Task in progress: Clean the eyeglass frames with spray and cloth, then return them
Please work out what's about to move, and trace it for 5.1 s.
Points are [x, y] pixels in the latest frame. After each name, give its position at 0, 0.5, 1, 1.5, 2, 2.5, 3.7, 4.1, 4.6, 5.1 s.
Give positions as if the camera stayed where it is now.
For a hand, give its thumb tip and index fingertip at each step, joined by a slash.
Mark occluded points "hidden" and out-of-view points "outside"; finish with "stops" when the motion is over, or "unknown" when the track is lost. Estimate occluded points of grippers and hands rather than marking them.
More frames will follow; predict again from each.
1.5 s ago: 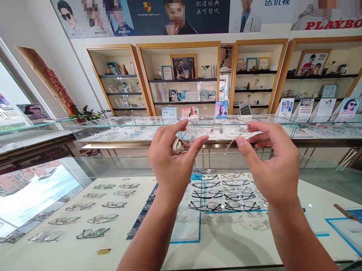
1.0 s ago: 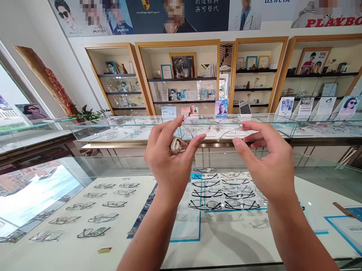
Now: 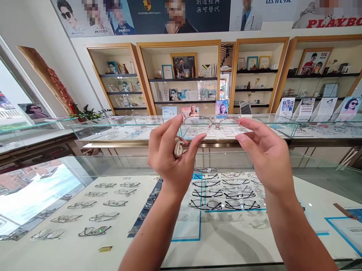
thin rose-gold metal eyeglasses: [214, 124] [216, 126] [219, 128] [220, 130] [222, 131] [233, 138] [175, 165] [172, 167] [176, 174] [165, 181]
beige cleaning cloth: [179, 148] [179, 145] [182, 146] [182, 145] [184, 141] [208, 176] [117, 215] [123, 218] [113, 187] [112, 224]
left hand: [203, 134]/[181, 116] [205, 134]/[184, 118] [208, 135]/[189, 118] [210, 136]/[190, 120] [206, 131]/[200, 125] [221, 143]/[225, 150] [110, 209]/[108, 211] [131, 214]/[129, 213] [71, 181]/[70, 183] [71, 217]/[65, 220]
right hand: [239, 136]/[239, 121] [250, 127]/[245, 125] [254, 126]/[251, 126] [253, 125]/[251, 126] [243, 134]/[239, 126] [232, 148]/[231, 147] [185, 178]/[186, 178] [183, 181]/[184, 180] [181, 183]/[184, 182] [168, 187]/[172, 189]

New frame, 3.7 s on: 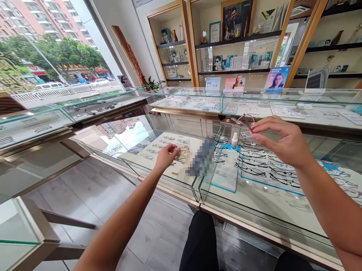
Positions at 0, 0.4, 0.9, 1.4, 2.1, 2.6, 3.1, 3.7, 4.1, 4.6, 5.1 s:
thin rose-gold metal eyeglasses: [243, 123] [240, 124] [236, 134] [214, 141] [213, 143] hidden hidden hidden hidden hidden hidden
beige cleaning cloth: [182, 154] [185, 157] [181, 135] [178, 159] [178, 159] [178, 159] [178, 160] [173, 159] stops
black-rimmed round eyeglasses: hidden hidden hidden hidden hidden [212, 136] [214, 134] [266, 136] [268, 142] [263, 144] [261, 146]
left hand: [180, 149]/[178, 150] [191, 157]/[188, 156] [162, 125]/[161, 126] [159, 147]/[157, 148] [159, 147]/[158, 149] [159, 147]/[159, 149] [158, 146]/[154, 147] [221, 128]/[212, 141] [258, 125]/[246, 139] [263, 142]/[249, 139] [262, 139]/[257, 141]
right hand: [252, 136]/[252, 136] [249, 138]/[249, 138] [241, 141]/[242, 142] [216, 147]/[218, 149] [218, 146]/[220, 150] [219, 141]/[220, 143] [217, 134]/[218, 136] [271, 139]/[269, 138] [281, 142]/[274, 140] [277, 144]/[269, 143] [272, 146]/[267, 146]

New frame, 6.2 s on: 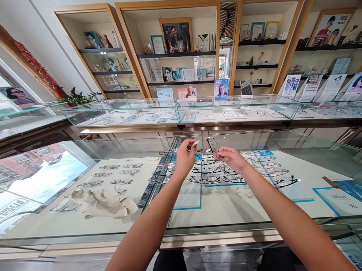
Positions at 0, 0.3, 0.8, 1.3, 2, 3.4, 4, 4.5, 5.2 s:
black-rimmed round eyeglasses: [207, 151] [205, 151] [215, 143] [221, 142] [240, 136] [212, 148] [218, 146] [223, 144] [223, 144]
small white spray bottle: [185, 150] [185, 150] [185, 150] [185, 150] [186, 150] [197, 150] [206, 156] [183, 140] [188, 149]
left hand: [196, 144]/[198, 144] [194, 143]/[193, 142] [206, 151]/[208, 149] [212, 153]/[211, 152] [190, 152]/[183, 144] [202, 145]/[201, 153] [212, 155]/[208, 157] [187, 145]/[186, 145] [192, 154]/[189, 150]
right hand: [217, 152]/[219, 156] [217, 154]/[220, 158] [225, 147]/[225, 151] [230, 146]/[227, 147] [242, 138]/[240, 140] [211, 157]/[213, 161] [219, 148]/[219, 151] [225, 144]/[224, 146] [224, 144]/[223, 147]

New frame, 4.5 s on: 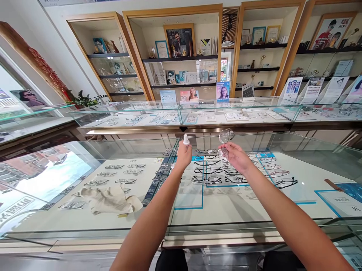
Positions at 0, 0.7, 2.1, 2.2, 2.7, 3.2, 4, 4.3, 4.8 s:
beige cleaning cloth: [110, 199] [110, 199] [81, 204] [67, 203] hidden [245, 176] [237, 166] [228, 163] [229, 165]
small white spray bottle: [186, 142] [190, 150] stops
left hand: [189, 146]/[189, 146] [194, 154]/[191, 151] [78, 182]/[81, 184] [66, 177]/[72, 177] [127, 140]/[127, 148] [216, 141]/[208, 148] [230, 157]/[229, 155] [225, 151]/[224, 153] [227, 156]/[229, 156]

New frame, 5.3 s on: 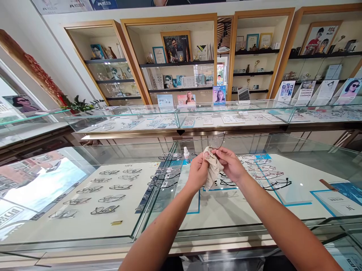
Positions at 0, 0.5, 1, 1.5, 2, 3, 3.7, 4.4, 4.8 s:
beige cleaning cloth: [211, 167] [211, 164] [205, 161] [209, 161] [210, 163] [207, 167] [210, 162] [203, 160] [204, 155]
left hand: [212, 153]/[214, 161] [215, 154]/[215, 158] [197, 145]/[205, 155] [211, 156]/[210, 151] [210, 157]/[210, 152] [206, 151]/[209, 154] [210, 154]/[210, 151] [193, 142]/[199, 143] [191, 141]/[196, 139]
right hand: [216, 151]/[215, 153] [215, 153]/[215, 153] [218, 153]/[219, 157] [213, 160]/[215, 163] [213, 160]/[214, 164] [213, 159]/[214, 163] [213, 158]/[213, 162] [218, 150]/[219, 155] [222, 148]/[221, 153]

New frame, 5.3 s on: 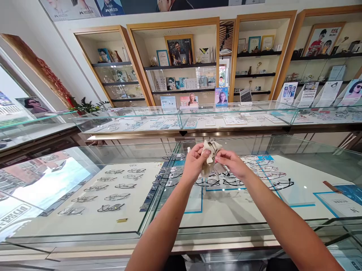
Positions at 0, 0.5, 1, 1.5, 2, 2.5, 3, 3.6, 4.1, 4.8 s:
beige cleaning cloth: [208, 157] [210, 163] [209, 158] [207, 160] [213, 159] [215, 163] hidden hidden [114, 196] [114, 196]
black-rimmed round eyeglasses: [214, 152] [213, 156] [212, 154] [211, 159] [221, 145] [226, 145] [229, 148] [219, 149] [220, 128] [209, 112]
left hand: [212, 151]/[209, 147] [205, 146]/[208, 158] [209, 149]/[209, 151] [207, 148]/[208, 155] [202, 143]/[207, 144] [209, 159]/[207, 153] unknown
right hand: [215, 157]/[216, 162] [213, 159]/[215, 164] [213, 156]/[216, 163] [209, 163]/[212, 168] [226, 146]/[225, 151] [231, 143]/[230, 146] [233, 143]/[232, 148] [221, 144]/[222, 149] [228, 131]/[230, 140] [229, 121]/[233, 102]

